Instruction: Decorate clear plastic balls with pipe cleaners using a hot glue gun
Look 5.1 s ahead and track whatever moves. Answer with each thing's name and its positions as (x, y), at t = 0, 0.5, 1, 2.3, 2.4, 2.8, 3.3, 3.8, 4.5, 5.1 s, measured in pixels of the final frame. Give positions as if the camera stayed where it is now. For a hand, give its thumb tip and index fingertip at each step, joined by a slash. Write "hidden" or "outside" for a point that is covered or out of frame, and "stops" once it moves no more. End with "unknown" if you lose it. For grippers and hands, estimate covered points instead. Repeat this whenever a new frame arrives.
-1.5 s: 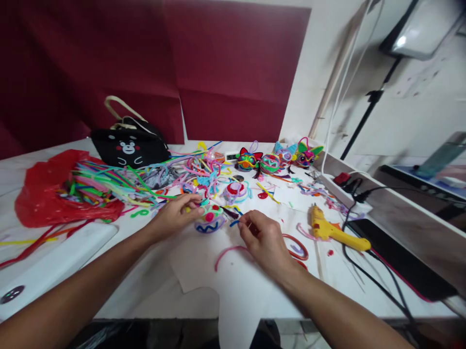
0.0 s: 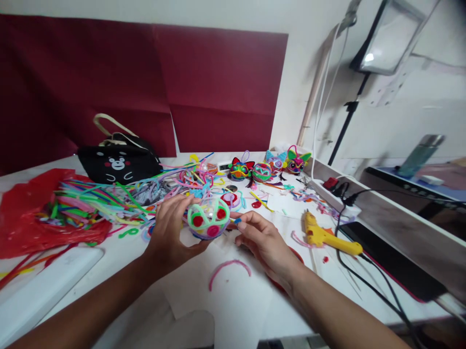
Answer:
clear ball with green and red pipe cleaner face: (208, 218) (219, 217) (223, 222) (214, 238) (216, 239) (218, 241) stops
short blue pipe cleaner piece: (237, 221) (245, 218) (247, 219) (233, 227) (233, 227) (230, 230) (229, 233) stops
left hand: (210, 232)/(197, 198) (220, 240)/(196, 192) (223, 247)/(207, 195) (212, 228)/(215, 223) (214, 228)/(215, 224) (217, 231)/(219, 227) stops
right hand: (238, 225)/(240, 227) (247, 223)/(247, 223) (248, 221)/(248, 222) (238, 229)/(238, 231) (237, 230)/(237, 231) (238, 233)/(235, 232) (238, 235)/(233, 235) (237, 237)/(231, 237) (237, 239)/(230, 236) (243, 240)/(231, 237)

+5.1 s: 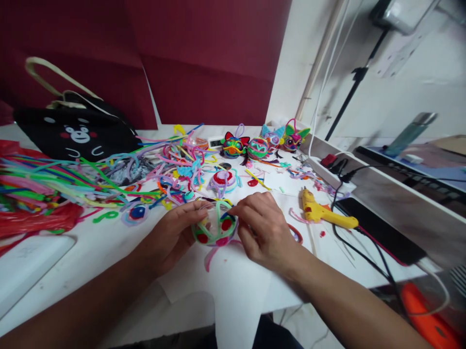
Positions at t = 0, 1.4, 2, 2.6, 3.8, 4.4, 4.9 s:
short blue pipe cleaner piece: (224, 216) (224, 216) (216, 213) (224, 207) (220, 216) (222, 220) (222, 221)
left hand: (212, 211)/(215, 208) (207, 211)/(216, 206) (200, 208)/(207, 200) (211, 232)/(221, 190) (210, 245)/(223, 213) (215, 245)/(227, 215) (218, 243)/(227, 217)
right hand: (242, 221)/(228, 218) (247, 212)/(231, 208) (236, 217)/(229, 200) (241, 216)/(235, 195) (236, 221)/(231, 199) (229, 220)/(228, 205) (225, 223)/(226, 207)

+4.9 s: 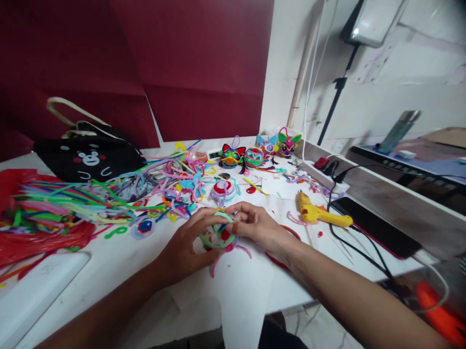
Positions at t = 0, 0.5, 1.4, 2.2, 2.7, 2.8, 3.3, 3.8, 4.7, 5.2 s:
left hand: (221, 249)/(228, 224) (220, 248)/(226, 224) (220, 232)/(220, 218) (222, 234)/(217, 218) (220, 231)/(213, 213) (220, 232)/(212, 213) (219, 232)/(212, 214) (218, 231)/(213, 218) (217, 231)/(222, 225) (216, 230)/(221, 225)

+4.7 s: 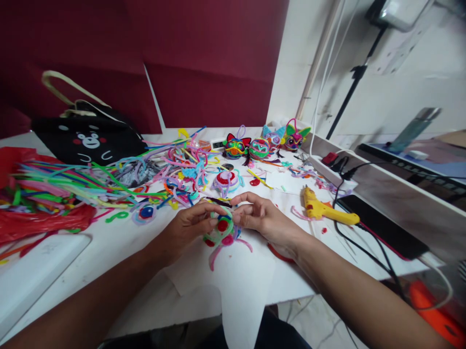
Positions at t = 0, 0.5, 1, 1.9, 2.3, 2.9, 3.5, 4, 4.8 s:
clear ball with green and red pipe cleaner face: (221, 227) (220, 227) (210, 213) (212, 212) (209, 212) (208, 213) (212, 216) stops
short blue pipe cleaner piece: (223, 218) (223, 218) (212, 203) (213, 201) (212, 202) (212, 203) (216, 207) stops
yellow hot glue gun: (322, 209) (322, 209) (322, 209) (314, 205) (312, 204) (296, 207) (267, 212) stops
left hand: (220, 221)/(225, 215) (219, 220)/(224, 215) (207, 205)/(211, 200) (211, 204)/(211, 196) (210, 203)/(211, 197) (207, 206)/(211, 200) (210, 209)/(214, 204) stops
right hand: (232, 220)/(232, 206) (233, 217)/(231, 205) (265, 196)/(264, 188) (334, 217)/(323, 207) (332, 216)/(326, 211) unknown

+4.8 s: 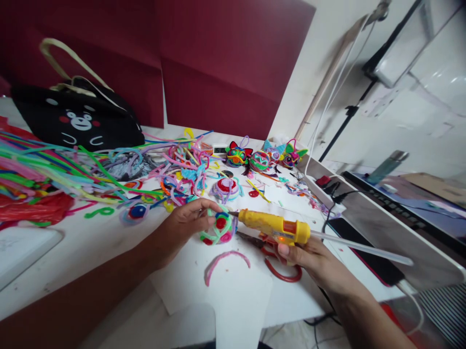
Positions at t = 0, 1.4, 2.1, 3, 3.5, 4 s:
yellow hot glue gun: (275, 227) (277, 227) (275, 226) (277, 226) (278, 229) (310, 217)
right hand: (277, 248)/(278, 258) (282, 247)/(272, 252) (279, 245)/(273, 253) (281, 245)/(268, 243) (283, 251)/(268, 250) (307, 239)/(301, 237)

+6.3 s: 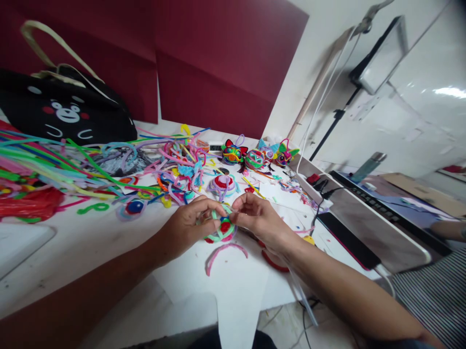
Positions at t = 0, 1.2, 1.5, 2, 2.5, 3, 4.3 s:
left hand: (219, 222)/(223, 218) (215, 223)/(221, 217) (216, 224)/(221, 217) (218, 223)/(221, 217) (217, 225)/(222, 217) (220, 225)/(222, 215) (217, 215)/(219, 207)
right hand: (229, 218)/(235, 210) (224, 222)/(232, 209) (223, 222)/(232, 210) (232, 221)/(234, 211) (225, 221)/(232, 213) (223, 221)/(233, 213) (237, 208)/(239, 206)

